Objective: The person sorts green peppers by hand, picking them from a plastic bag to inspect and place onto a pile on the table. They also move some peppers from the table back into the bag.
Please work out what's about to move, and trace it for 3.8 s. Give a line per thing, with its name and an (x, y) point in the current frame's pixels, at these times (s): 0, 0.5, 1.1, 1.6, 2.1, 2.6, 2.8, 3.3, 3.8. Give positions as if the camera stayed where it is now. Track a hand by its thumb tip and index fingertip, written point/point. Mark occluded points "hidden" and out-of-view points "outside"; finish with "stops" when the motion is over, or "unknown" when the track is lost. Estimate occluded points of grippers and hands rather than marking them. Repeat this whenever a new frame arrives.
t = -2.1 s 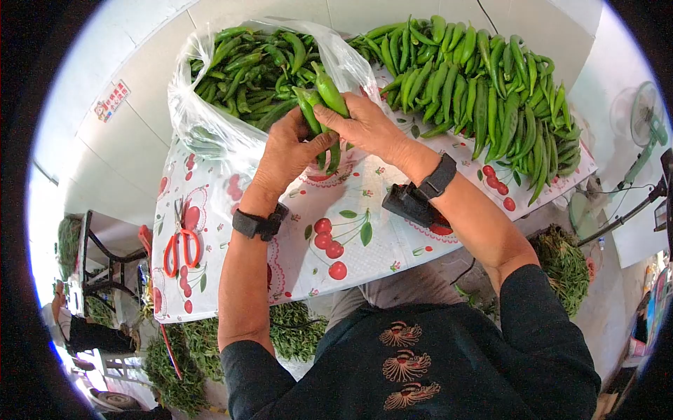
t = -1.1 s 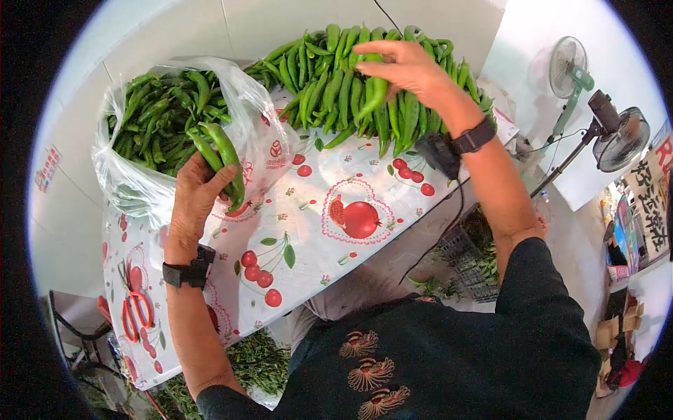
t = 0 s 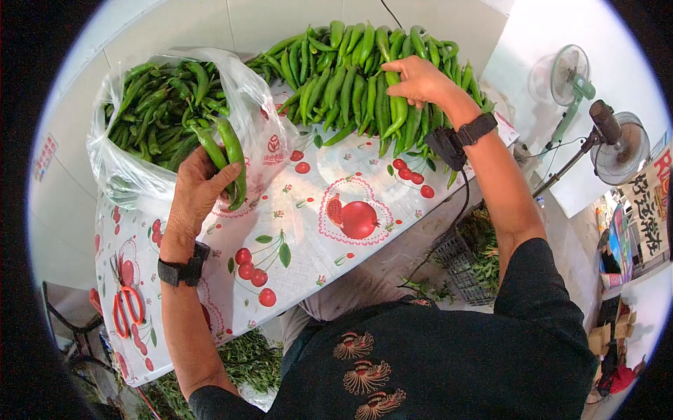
long light green pepper: (396, 105) (369, 98) stops
thick bright green pepper: (230, 147) (230, 147) (226, 135) (230, 138) (245, 124) (398, 62) (392, 69) (404, 67) (399, 91)
slender green pepper: (211, 149) (210, 150) (204, 147) (213, 145) (233, 136) (389, 72) (384, 80) (379, 97) (379, 97)
left hand: (236, 166)/(234, 153) (235, 162)/(232, 154) (223, 149)/(228, 138) (234, 156)/(242, 157) (237, 157)/(249, 156) (237, 157)/(249, 160) (240, 159)/(251, 162) (237, 160)/(247, 160) (245, 165)/(252, 165)
right hand: (392, 92)/(385, 69) (364, 85)/(365, 67) (236, 189)/(248, 164) (237, 182)/(251, 159) (248, 164)/(261, 145) (392, 84)/(403, 73) (388, 92)/(399, 79) (411, 80)/(422, 79) (401, 103)/(411, 100)

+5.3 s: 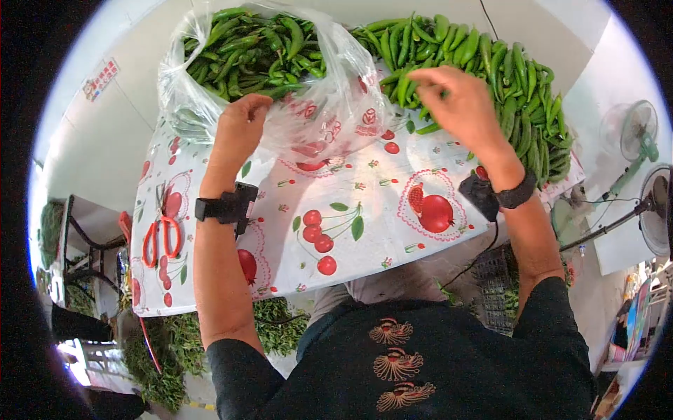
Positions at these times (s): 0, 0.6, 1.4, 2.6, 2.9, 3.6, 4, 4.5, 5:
clear plastic bag of green peppers: (268, 76) (254, 77) (252, 73) (221, 88) (220, 94) (220, 95) (256, 82) (261, 73) (261, 73)
plump tapered green pepper: hidden hidden hidden hidden hidden (313, 100) (324, 92) (309, 95) (355, 97)
left hand: (266, 108)/(268, 102) (267, 126)/(258, 127) (279, 89)/(279, 74) (270, 115)/(268, 103) (291, 128)/(288, 115) (296, 119)/(294, 112) (309, 149)/(294, 118) (297, 121)/(291, 111) (253, 99)/(247, 93)
right hand: (425, 94)/(415, 82) (309, 148)/(310, 139) (297, 145)/(300, 132) (321, 128)/(309, 125) (315, 125)/(305, 108) (312, 115)/(304, 105) (346, 89)/(341, 93) (331, 77)/(309, 82) (359, 61)/(342, 73)

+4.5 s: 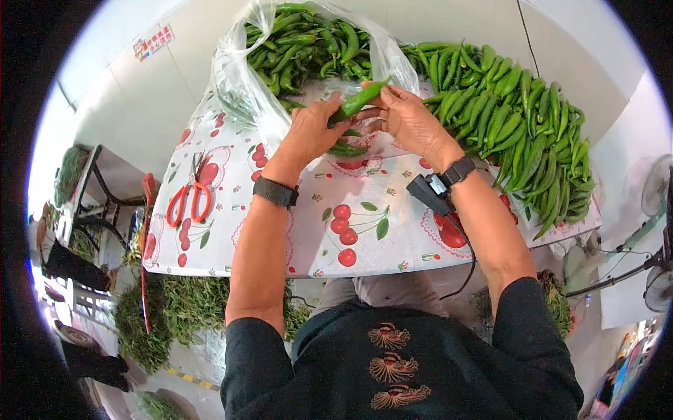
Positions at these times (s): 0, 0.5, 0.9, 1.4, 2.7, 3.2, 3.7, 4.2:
plump tapered green pepper: (360, 100) (401, 110) (373, 106) (384, 100) (391, 87) (399, 93) (477, 86) (465, 107)
small light green pepper: hidden (335, 109) (337, 108) (343, 84) (378, 83) (363, 83) stops
left hand: (345, 121)/(340, 111) (308, 92)/(302, 86) (335, 115)/(338, 99) (342, 97)/(330, 88) (357, 87)/(358, 87) (363, 102)/(359, 101) (366, 103)/(360, 107) (367, 106)/(360, 109)
right hand: (384, 87)/(362, 88) (410, 78)/(392, 85) (363, 115)/(364, 98) (368, 107)/(367, 101) (366, 95)/(370, 94) (392, 79)/(379, 87) (472, 63)/(481, 49) (469, 88)/(479, 91)

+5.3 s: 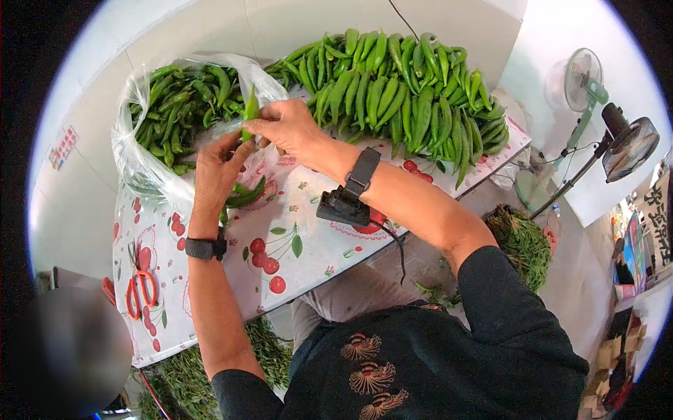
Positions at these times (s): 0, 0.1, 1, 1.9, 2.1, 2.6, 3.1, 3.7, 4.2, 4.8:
small light green pepper: (250, 113) (274, 96) (412, 107) stops
slim bright green pepper: (224, 213) (224, 213) (220, 183) (235, 180) (233, 178) (273, 159) (271, 167) (271, 160) (272, 146) (272, 129)
slim pointed green pepper: (240, 189) (240, 189) (240, 189) (240, 189) (240, 189) (240, 189) (230, 189) (215, 154) (216, 140) (235, 155)
left hand: (252, 144)/(247, 133) (247, 146)/(238, 131) (220, 153)/(220, 158) (223, 150)/(230, 154) (218, 158)/(224, 161) (202, 187)/(200, 177) (219, 196)/(226, 177) (220, 162)/(223, 150) (227, 143)/(232, 131) (240, 163)/(244, 129)
right hand: (246, 129)/(253, 130) (266, 103)/(271, 108) (411, 90)/(410, 77) (238, 177)/(235, 148) (233, 187)/(229, 158) (268, 160)/(265, 148) (266, 168)/(263, 156) (267, 154)/(255, 151) (269, 146)/(256, 142) (271, 143)/(263, 125)

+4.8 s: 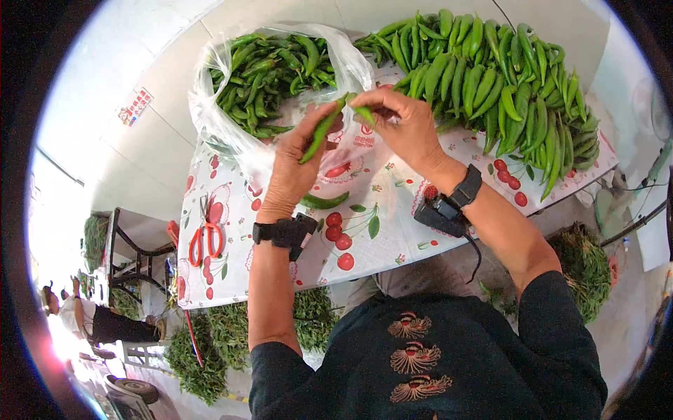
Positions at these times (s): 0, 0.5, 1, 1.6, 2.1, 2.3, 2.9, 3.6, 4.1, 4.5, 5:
slim bright green pepper: (363, 110) (343, 111) (338, 117) (335, 120) (333, 120) (337, 121) (518, 74) (478, 63) (507, 47) hidden hidden
slim pointed green pepper: (321, 132) (328, 110) (322, 121) (325, 114) (330, 113) (334, 115) (547, 79) (465, 71) (456, 83) (456, 83) hidden
left hand: (326, 137)/(333, 103) (328, 134)/(328, 108) (326, 134)/(325, 112) (329, 130)/(330, 115) (322, 121)/(329, 110) (324, 122)/(328, 110) (322, 123)/(335, 111) (321, 125)/(342, 124) (329, 131)/(348, 130) (335, 137)/(348, 133) (320, 130)/(333, 125)
right hand: (360, 122)/(353, 102) (345, 148)/(347, 134) (345, 152)/(344, 124) (339, 151)/(335, 128) (341, 151)/(336, 123) (346, 152)/(340, 120) (511, 99)/(503, 76) (470, 70)/(473, 64) (503, 53)/(505, 39) (456, 59)/(459, 59) (416, 52)/(413, 48)

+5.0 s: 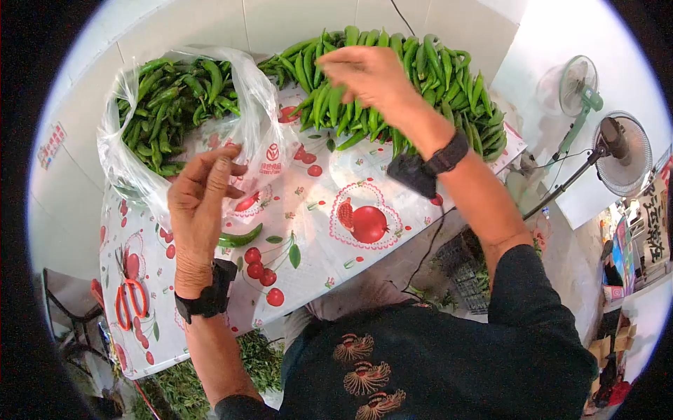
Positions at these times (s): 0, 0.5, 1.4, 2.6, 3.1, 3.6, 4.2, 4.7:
clear plastic bag of green peppers: (193, 124) (193, 124) (193, 124) (185, 117) (193, 96) (181, 153) (197, 181) (179, 153)
long curved dark green pepper: (240, 239) (240, 239) (221, 238) (220, 176) (228, 155) (229, 159) (239, 175) (235, 174)
hooked green pepper: hidden hidden hidden hidden hidden (215, 317) (216, 289) (216, 289)
left hand: (229, 160)/(241, 154) (180, 157)/(191, 152) (207, 219)/(181, 185) (131, 74)/(130, 87) (127, 71)/(134, 78) (93, 98)/(100, 100) (104, 117)/(113, 128) (109, 155)/(87, 146)
right hand: (325, 69)/(322, 65) (231, 173)/(234, 174) (215, 212)/(226, 211) (211, 183)/(221, 195) (220, 166)/(226, 180) (221, 176)/(224, 172) (220, 179)/(223, 185) (215, 185)/(224, 187)

